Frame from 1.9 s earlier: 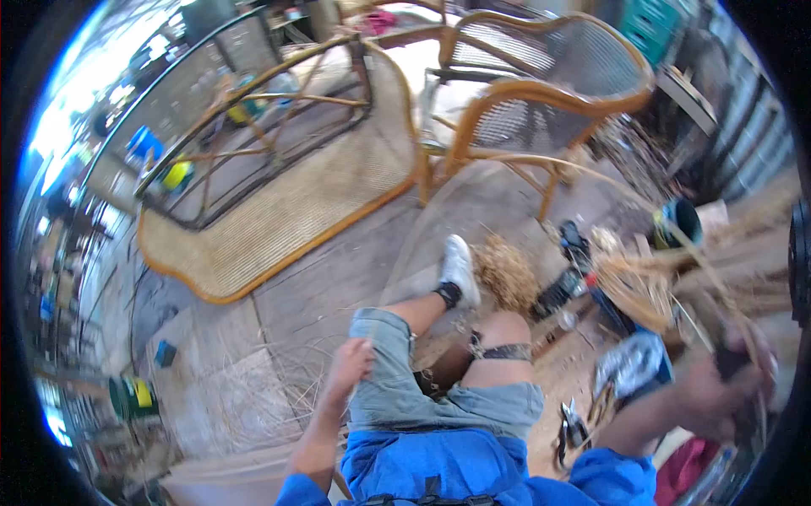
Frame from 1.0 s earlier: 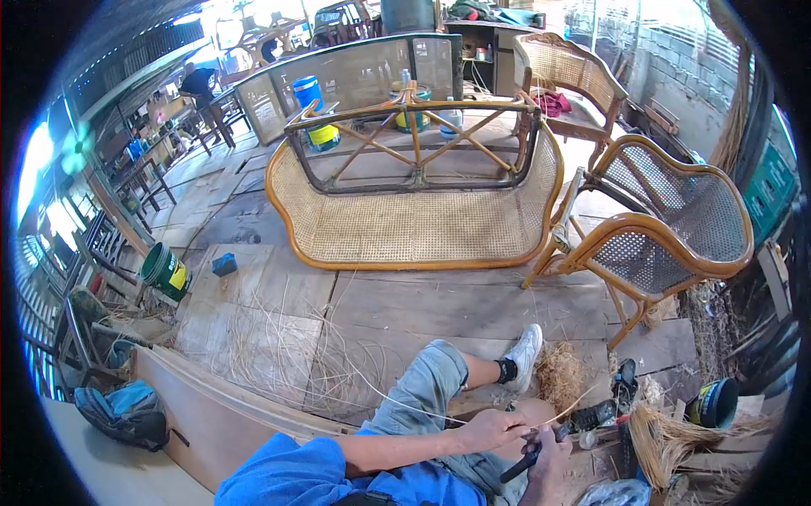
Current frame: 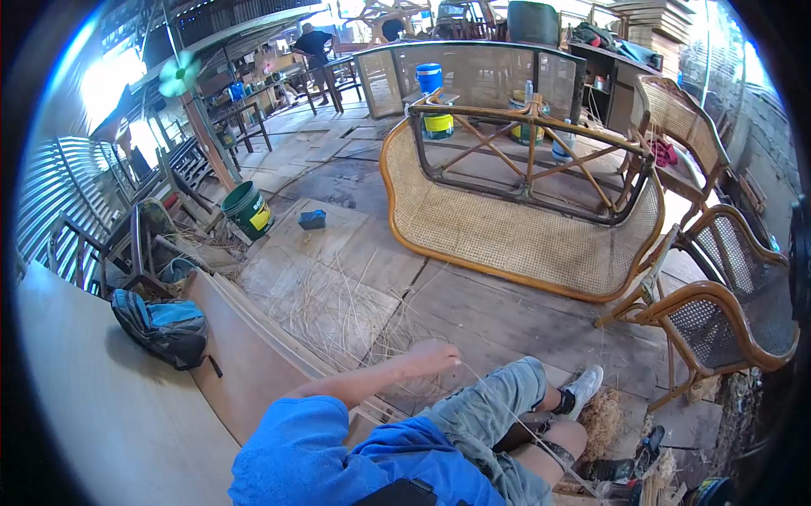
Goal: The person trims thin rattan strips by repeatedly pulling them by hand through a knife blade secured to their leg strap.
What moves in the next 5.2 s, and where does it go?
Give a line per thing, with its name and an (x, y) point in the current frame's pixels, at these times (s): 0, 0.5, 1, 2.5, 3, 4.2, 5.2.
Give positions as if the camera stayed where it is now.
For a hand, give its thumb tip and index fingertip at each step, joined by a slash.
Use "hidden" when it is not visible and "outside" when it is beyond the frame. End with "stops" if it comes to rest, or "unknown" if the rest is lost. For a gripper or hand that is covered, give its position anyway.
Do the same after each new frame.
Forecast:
dark-handled knife: (594, 501) (605, 505) (585, 475) (581, 471) (570, 466) stops
thin rattan strip: (507, 407) (565, 437) (541, 441) (553, 461) (537, 458) (484, 445) (464, 447)
left hand: (459, 362)/(454, 360) (559, 419)/(562, 422) (541, 442)/(535, 446) (539, 457)/(522, 457) (511, 453)/(492, 454) (398, 432)/(378, 434) (361, 421)/(349, 419)
right hand: (637, 461)/(631, 462) (622, 485)/(618, 487) (608, 449)/(605, 455) (581, 473)/(581, 478) (567, 470)/(569, 476) stops

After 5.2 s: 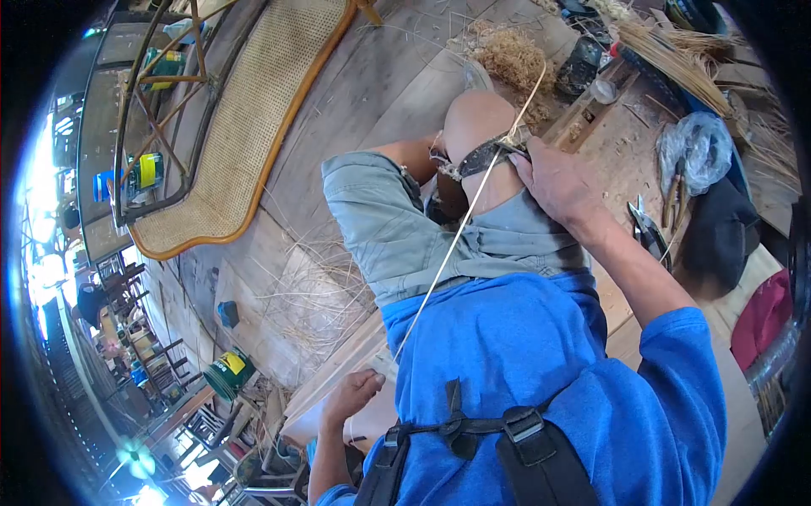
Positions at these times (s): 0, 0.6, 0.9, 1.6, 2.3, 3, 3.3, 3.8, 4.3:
dark-handled knife: (517, 149) (523, 150) (519, 147) (529, 150) (527, 149) (526, 144) (525, 148) (532, 146) (570, 119)
thin rattan strip: (449, 253) (474, 210) (435, 246) (501, 166) (432, 230) (450, 246) (444, 236) (504, 171) (470, 269)
left hand: (373, 376)/(370, 384) (461, 234)/(449, 249) (349, 376)/(349, 392) (498, 178)/(477, 188) (346, 264)/(341, 268) (377, 366)/(366, 384) (376, 323)/(366, 321) (498, 187)/(482, 201) (386, 351)/(385, 370)
right hand: (520, 157)/(535, 155) (526, 157)/(540, 157) (521, 153)/(538, 151) (529, 161)/(543, 159) (529, 158)/(545, 158) (527, 149)/(542, 151) (528, 155)/(543, 157) (530, 152)/(544, 155) (568, 122)/(573, 143)

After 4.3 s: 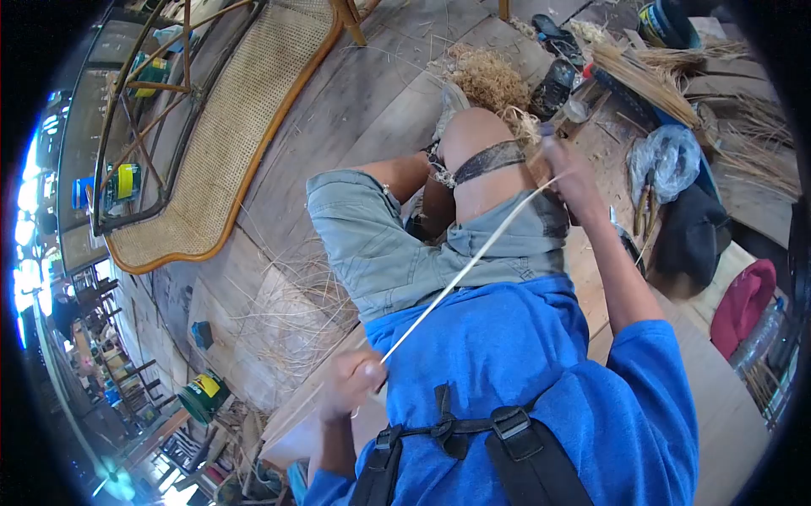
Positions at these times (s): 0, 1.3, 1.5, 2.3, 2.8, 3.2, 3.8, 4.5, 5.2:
dark-handled knife: (547, 137) (560, 188) (503, 254) (563, 144) (465, 221) (414, 159) (420, 184) hidden hidden
thin rattan strip: (456, 278) (402, 258) (396, 321) (449, 200) (239, 106) (315, 85) (284, 134) hidden hidden
thin rattan strip: hidden hidden hidden hidden hidden hidden hidden (508, 120) (514, 141)
left hand: (378, 361)/(376, 381) (391, 319)/(397, 314) (451, 267)/(453, 257) (384, 263)/(388, 273) (259, 167)/(282, 178) (271, 244)/(303, 240) (366, 250)/(362, 239) (260, 313)/(261, 315) (493, 158)/(485, 166)
right hand: (545, 140)/(550, 159) (547, 173)/(547, 181) (478, 238)/(476, 231) (550, 106)/(548, 113) (431, 182)/(432, 209) (391, 127)/(391, 137) (399, 148)/(400, 167) (688, 38)/(687, 38) (670, 96)/(667, 88)

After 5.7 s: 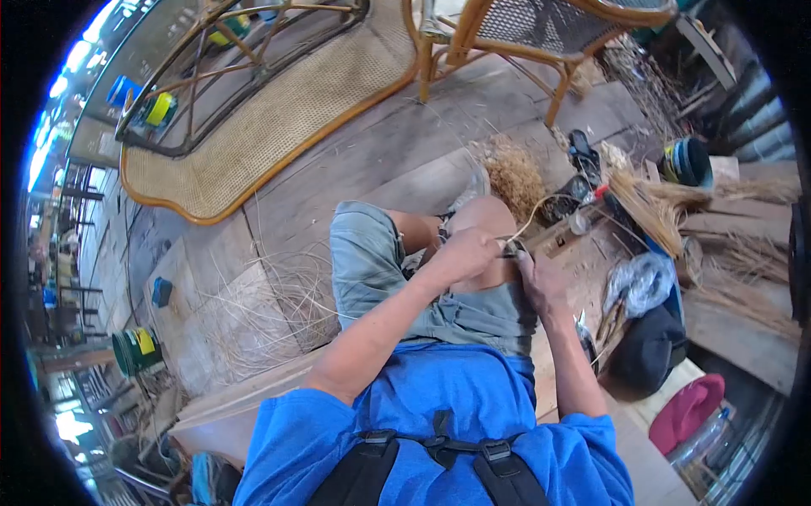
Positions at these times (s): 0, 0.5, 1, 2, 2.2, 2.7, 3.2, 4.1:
dark-handled knife: (517, 250) (522, 245) (509, 255) (517, 248) (527, 242) (506, 252) (514, 247) (520, 309)
thin rattan strip: (504, 244) (454, 283) (482, 268) (459, 280) (468, 272) (466, 278) (408, 300) (460, 284)
left hand: (499, 249)/(488, 259) (403, 326)/(384, 339) (469, 279)/(456, 296) (420, 313)/(405, 327) (445, 296)/(430, 310) (438, 307)/(421, 324) (282, 369)/(276, 364) (424, 315)/(425, 325)
right hand: (523, 254)/(531, 257) (528, 244)/(531, 255) (511, 258)/(522, 263) (517, 250)/(527, 260) (530, 242)/(533, 253) (508, 256)/(520, 261) (512, 251)/(523, 257) (499, 275)/(493, 270)

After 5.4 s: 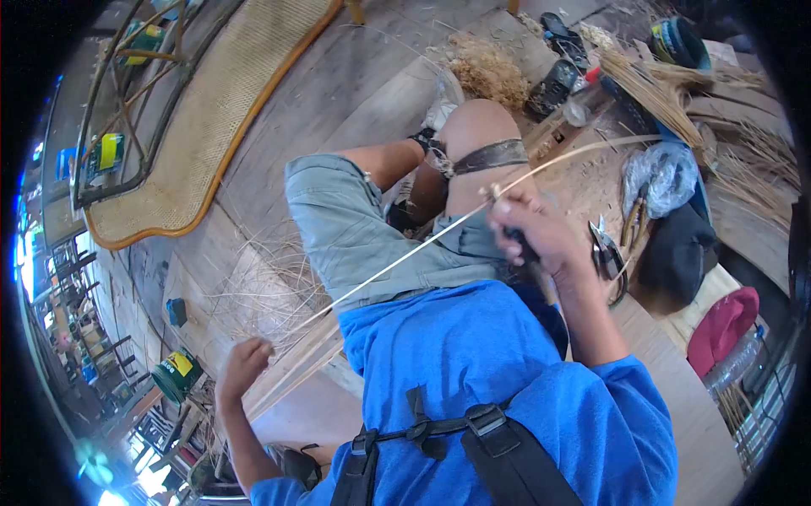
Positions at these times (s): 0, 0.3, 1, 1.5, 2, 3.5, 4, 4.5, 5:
dark-handled knife: (522, 245) (479, 276) (635, 169) (513, 165) (504, 170) (523, 155) (505, 163) (503, 168) (508, 160)
thin rattan strip: (424, 244) (459, 222) (499, 175) (484, 185) (491, 161) (463, 193) (438, 231) (470, 183) (435, 232)
left hand: (268, 349)/(270, 354) (392, 265)/(391, 253) (468, 210)/(457, 214) (469, 203)/(453, 220) (483, 171)/(469, 194) (452, 209)/(442, 227) (374, 320)/(360, 336) (457, 190)/(436, 202) (354, 340)/(343, 357)
right hand: (498, 202)/(493, 209) (448, 246)/(444, 242) (653, 118)/(615, 103) (510, 166)/(527, 171) (502, 175)/(524, 171) (524, 160)/(538, 166) (503, 169)/(519, 170) (503, 173)/(518, 169) (508, 166)/(520, 161)

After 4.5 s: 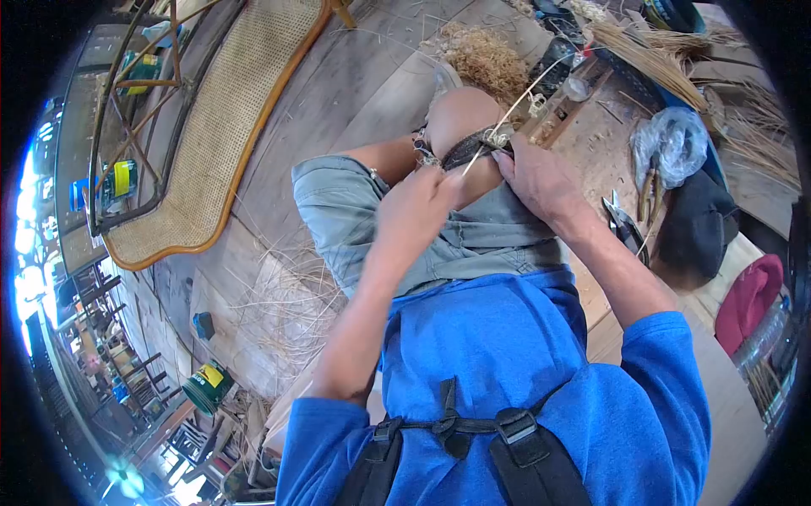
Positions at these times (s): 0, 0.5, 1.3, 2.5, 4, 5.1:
dark-handled knife: (501, 149) (506, 141) (501, 146) (535, 117) (505, 144) (506, 145)
thin rattan strip: (468, 167) (441, 221) (439, 222) (456, 244) (477, 167) (482, 159)
left hand: (455, 176)/(437, 190) (367, 335)/(359, 354) (377, 321)/(367, 337) (363, 327)/(368, 353) (468, 182)/(453, 200) (480, 172)/(467, 182)
right hand: (501, 154)/(517, 148) (506, 146)/(519, 141) (501, 149)/(518, 148) (532, 128)/(542, 130) (506, 149)/(523, 150) (504, 150)/(522, 151)

